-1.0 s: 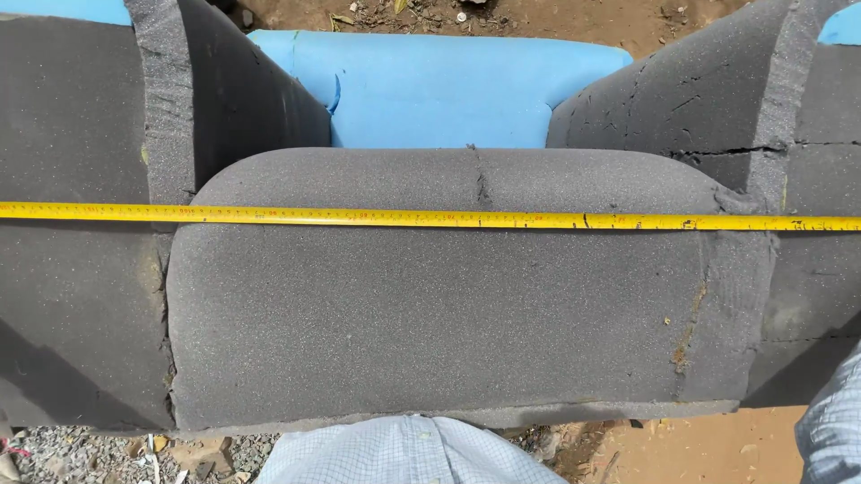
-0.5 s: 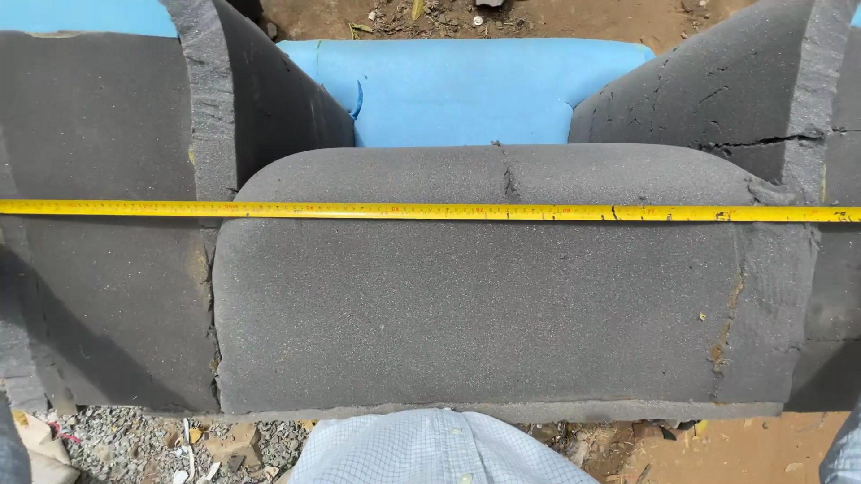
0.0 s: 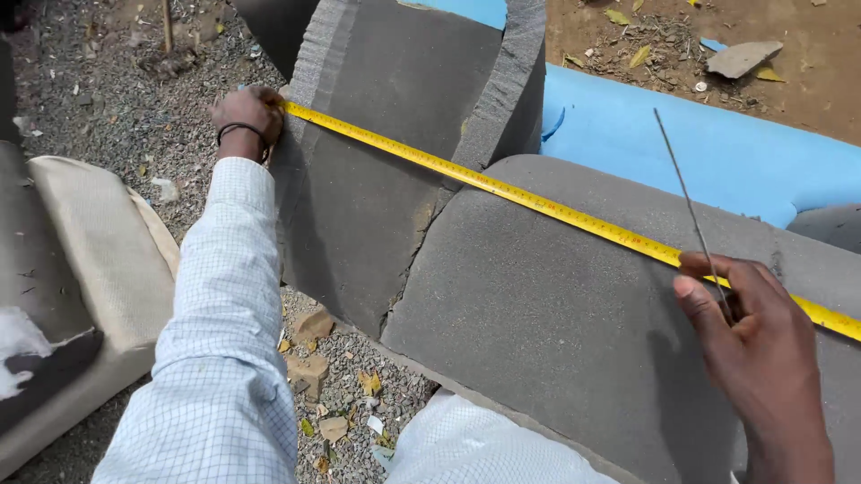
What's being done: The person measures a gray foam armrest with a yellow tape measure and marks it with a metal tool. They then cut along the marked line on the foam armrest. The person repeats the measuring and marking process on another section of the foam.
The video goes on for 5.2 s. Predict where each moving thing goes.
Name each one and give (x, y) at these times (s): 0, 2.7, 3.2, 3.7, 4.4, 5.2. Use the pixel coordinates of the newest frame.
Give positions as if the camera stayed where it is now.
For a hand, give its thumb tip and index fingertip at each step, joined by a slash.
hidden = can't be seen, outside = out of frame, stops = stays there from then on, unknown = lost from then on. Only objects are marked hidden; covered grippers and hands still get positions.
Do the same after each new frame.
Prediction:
yellow tape measure: (276, 105) hidden (298, 125) (330, 156) (676, 252) (692, 261)
thin metal hacksaw blade: (691, 212) (838, 362) (822, 243) (819, 240) (808, 228) (826, 238)
right hand: (638, 271)/(633, 258) (821, 418)/(843, 400) (790, 295)/(802, 286) (782, 292)/(796, 287) (773, 284)/(792, 276) (801, 288)/(810, 279)

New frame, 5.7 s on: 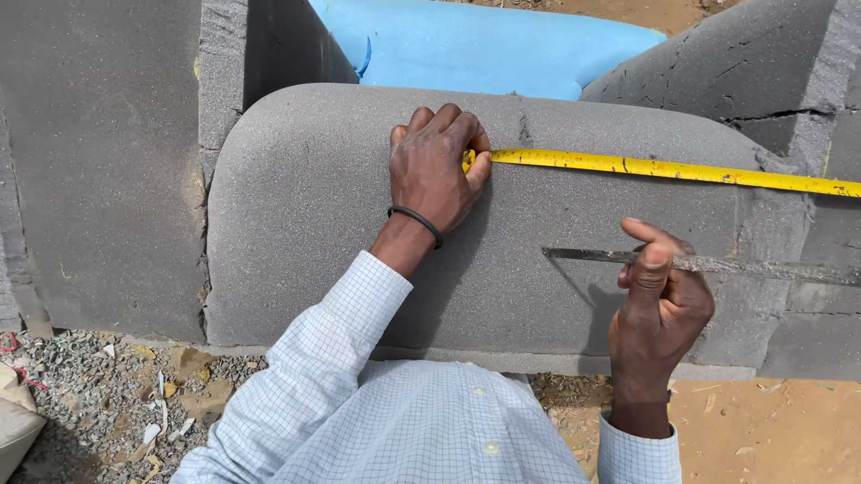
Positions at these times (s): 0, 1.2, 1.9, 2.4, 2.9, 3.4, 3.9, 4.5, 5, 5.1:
thin metal hacksaw blade: (706, 265) (571, 325) (638, 332) (591, 334) (571, 334) (561, 331) (567, 305) (574, 332) (582, 311) (570, 339)
right hand: (662, 247)/(619, 273) (531, 216)/(537, 185) (615, 239)/(626, 210) (550, 242)/(556, 211) (532, 225)/(538, 192) (531, 231)/(532, 199) (536, 198)/(536, 166) (540, 233)/(541, 199) (542, 206)/(542, 173) (534, 232)/(532, 199)

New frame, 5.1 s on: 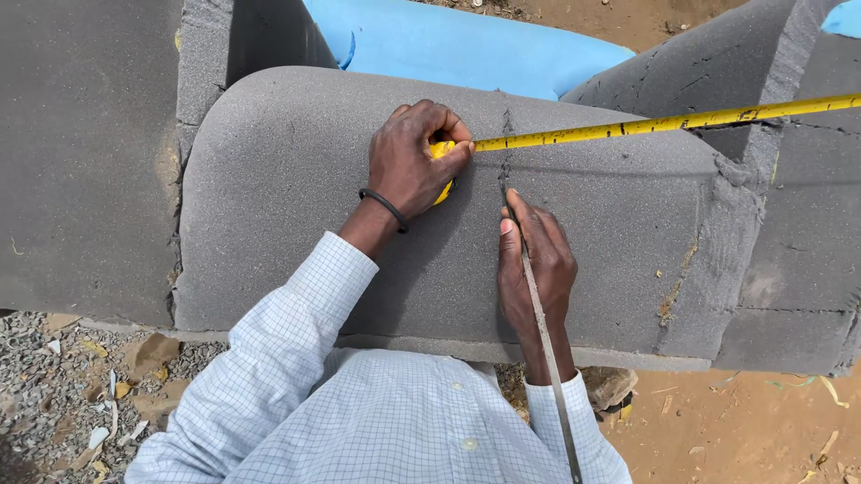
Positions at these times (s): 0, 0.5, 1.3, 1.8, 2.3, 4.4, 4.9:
yellow tape measure: (443, 159) (440, 160) (424, 243) (425, 302) (433, 335) (418, 330) (385, 323)
thin metal hacksaw blade: (542, 325) (537, 335) (603, 409) outside outside hidden outside
left hand: (468, 149)/(460, 143) (468, 149)/(459, 144) (448, 239)/(445, 239) (451, 300)/(447, 300) (458, 329)/(452, 328) (442, 328)/(430, 326) (423, 327)/(419, 326)
right hand: (510, 222)/(510, 190) (509, 233)/(507, 203) (585, 320)/(582, 285) (834, 478)/(750, 439) outside unknown

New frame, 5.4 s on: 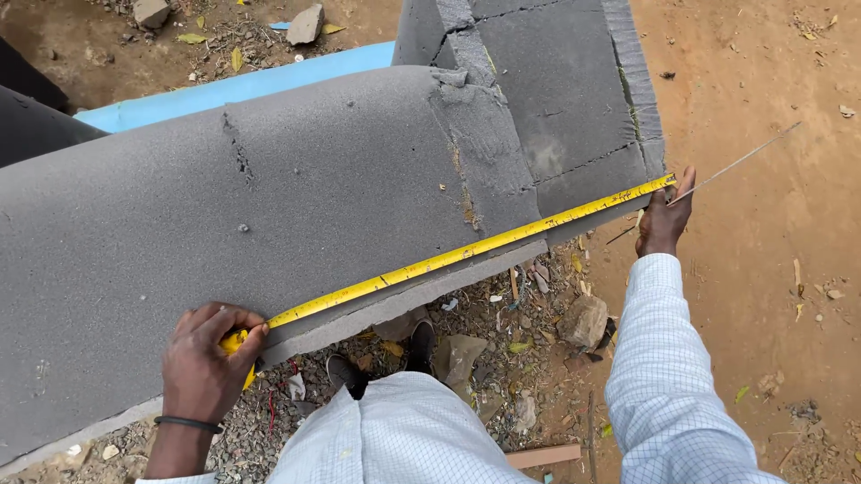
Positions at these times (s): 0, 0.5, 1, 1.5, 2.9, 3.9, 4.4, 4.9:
yellow tape measure: (237, 347) (238, 343) (251, 340) (254, 341) (251, 333) (236, 338) (196, 317) (201, 317)
thin metal hacksaw blade: (706, 181) (699, 174) (641, 204) (550, 251) (380, 415) (379, 422) (342, 296) (366, 376)
left hand: (261, 330)/(260, 329) (262, 327)/(259, 327) (273, 321)/(267, 326) (271, 325)/(265, 329) (268, 319)/(260, 322) (247, 311)/(241, 319) (166, 275)/(163, 280) (160, 278)/(155, 282)
right hand: (662, 190)/(694, 165) (659, 185)/(671, 162) unknown

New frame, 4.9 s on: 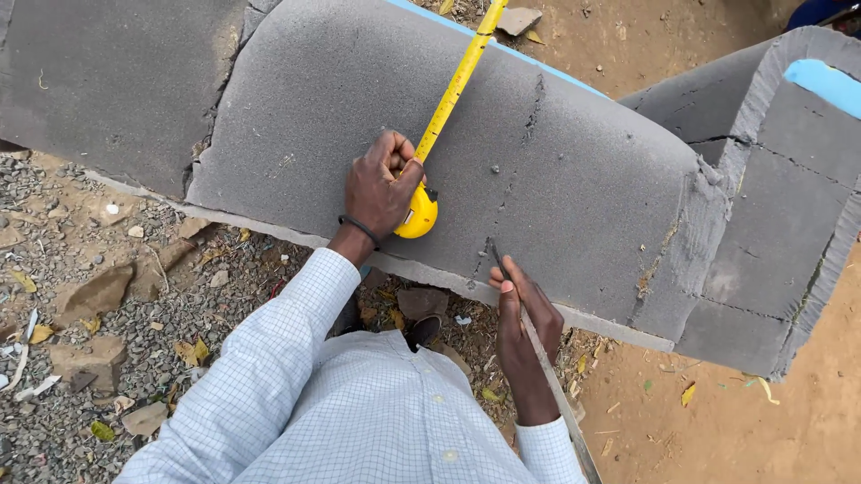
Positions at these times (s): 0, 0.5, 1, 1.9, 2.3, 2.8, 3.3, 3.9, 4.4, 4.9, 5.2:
yellow tape measure: (416, 211) (418, 208) (418, 210) (414, 210) (417, 211) (384, 251) (338, 236) (239, 89) (232, 78) stops
thin metal hacksaw blade: (542, 356) (554, 236) (561, 248) (537, 307) (508, 379) (549, 354) (580, 387) (526, 254) (553, 225) (539, 141) (540, 117)
left hand: (416, 161)/(409, 160) (417, 159)/(412, 155) (416, 156)/(418, 150) (423, 146)/(416, 161) (421, 145)/(416, 158) (402, 190)/(388, 204) (348, 168)/(342, 187) outside/(232, 3) (444, 97)/(413, 49) (496, 134)/(468, 68) (497, 132)/(469, 66)
right hand: (512, 280)/(509, 250) (539, 166)/(539, 142) (542, 177)/(544, 150) (522, 232)/(524, 205) (493, 333)/(494, 299) (530, 314)/(523, 290) (518, 312)/(482, 313) (519, 328)/(515, 311) (526, 290)/(530, 264) (538, 161)/(553, 115) (540, 132)/(550, 89)

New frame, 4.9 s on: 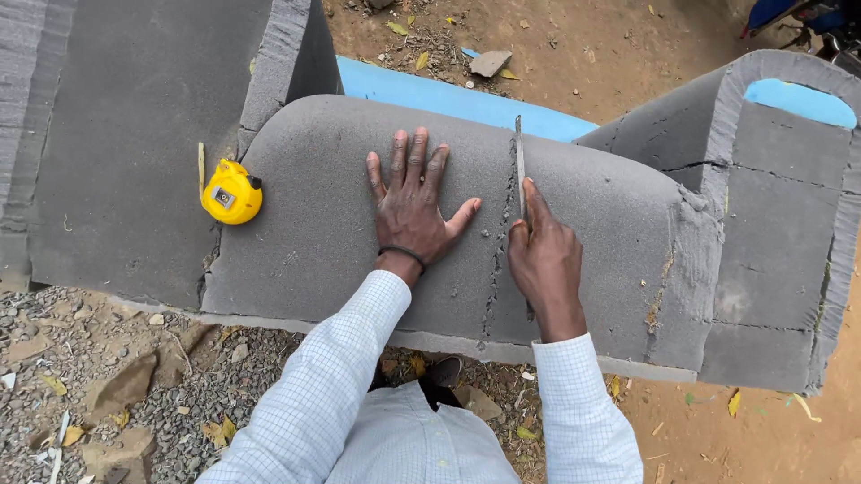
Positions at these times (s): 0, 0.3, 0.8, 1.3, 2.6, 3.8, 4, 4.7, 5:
thin metal hacksaw blade: (522, 204) (520, 179) (524, 176) (525, 194) (515, 270) (514, 304) stops
left hand: (481, 201)/(445, 148) (481, 200)/(445, 146) (483, 197)/(446, 145) (479, 197)/(444, 141) (479, 199)/(444, 144) (421, 318)/(412, 300) (431, 324)/(423, 306) (448, 381)/(451, 384) (475, 408)/(461, 410)
right hand: (524, 225)/(530, 181) (522, 195)/(523, 154) (522, 174)/(517, 142) (519, 188)/(512, 160) (513, 267)/(509, 225) (462, 412)/(462, 392) (470, 412)/(462, 399) (475, 390)/(475, 395) (484, 420)/(486, 422)

